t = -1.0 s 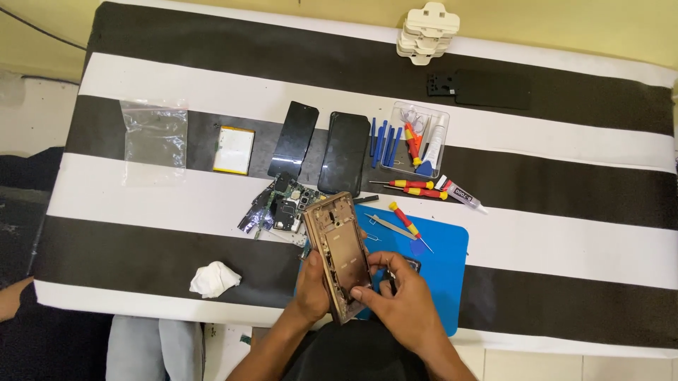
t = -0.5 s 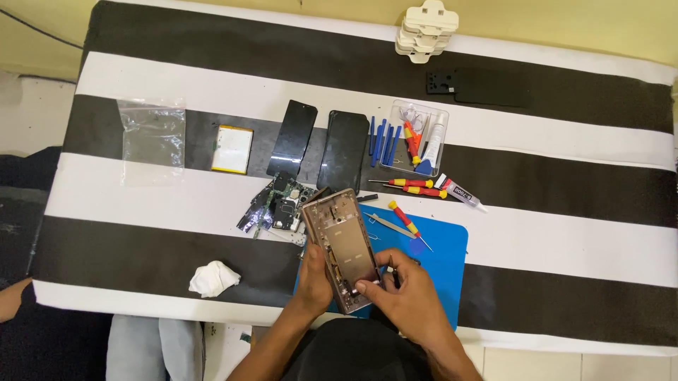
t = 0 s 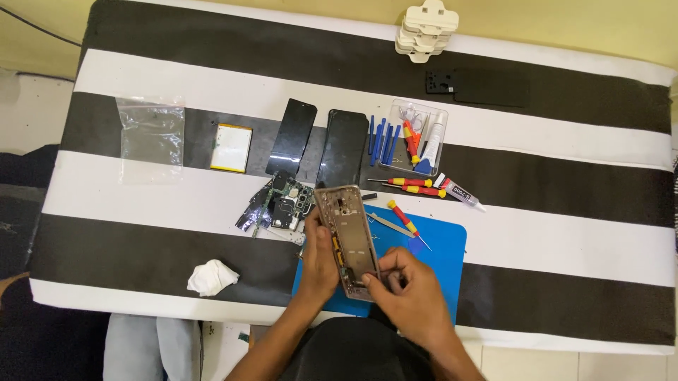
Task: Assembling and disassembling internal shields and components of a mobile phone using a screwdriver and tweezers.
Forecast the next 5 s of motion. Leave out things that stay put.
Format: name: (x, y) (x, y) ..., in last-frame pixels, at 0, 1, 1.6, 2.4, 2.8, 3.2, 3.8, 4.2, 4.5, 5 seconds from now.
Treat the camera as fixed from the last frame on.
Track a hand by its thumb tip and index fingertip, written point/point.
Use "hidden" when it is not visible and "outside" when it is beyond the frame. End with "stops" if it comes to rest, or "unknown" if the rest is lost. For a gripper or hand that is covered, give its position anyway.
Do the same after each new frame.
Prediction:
bronze foldable phone chassis: (347, 242) (354, 250) (355, 244) (331, 226) (353, 246) (358, 247) (358, 247) (358, 250) stops
left hand: (322, 231)/(327, 206) (308, 224)/(332, 195) (326, 236)/(327, 198) (323, 251)/(284, 205) (335, 244)/(304, 201) (337, 242)/(312, 197) (336, 245)/(312, 197) (329, 246)/(340, 206) (326, 250)/(340, 210) (331, 249)/(329, 204)
right hand: (365, 276)/(374, 277) (331, 288)/(334, 272) (339, 276)/(341, 274) (350, 291)/(353, 260) (376, 262)/(372, 258) (380, 254)/(371, 244) (377, 254)/(371, 250) (373, 256)/(367, 254) (373, 259)/(367, 258) (377, 264)/(373, 259)

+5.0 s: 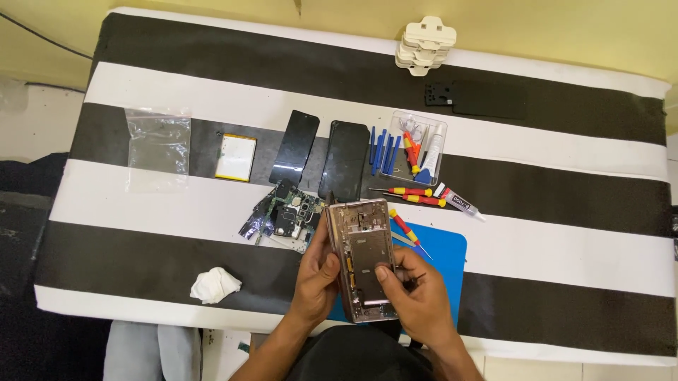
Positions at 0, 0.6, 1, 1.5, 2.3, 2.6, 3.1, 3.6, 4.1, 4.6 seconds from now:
bronze foldable phone chassis: (363, 260) (364, 267) (355, 267) (357, 256) (359, 251) (362, 254) (360, 253) (364, 260) (351, 261) (336, 255)
left hand: (334, 255)/(332, 211) (334, 263)/(328, 214) (346, 269)/(343, 226) (334, 257)/(328, 208) (347, 259)/(314, 207) (352, 263)/(319, 206) (340, 260)/(315, 206) (346, 265)/(325, 214) (321, 246)/(338, 212) (314, 239)/(364, 222)
right hand: (379, 270)/(374, 265) (381, 276)/(377, 277) (394, 274)/(390, 251) (374, 269)/(368, 274) (376, 262)/(373, 265) (380, 267)/(379, 269) (389, 260)/(379, 254) (392, 266)/(379, 260) (358, 272)/(348, 274) (346, 277)/(350, 282)

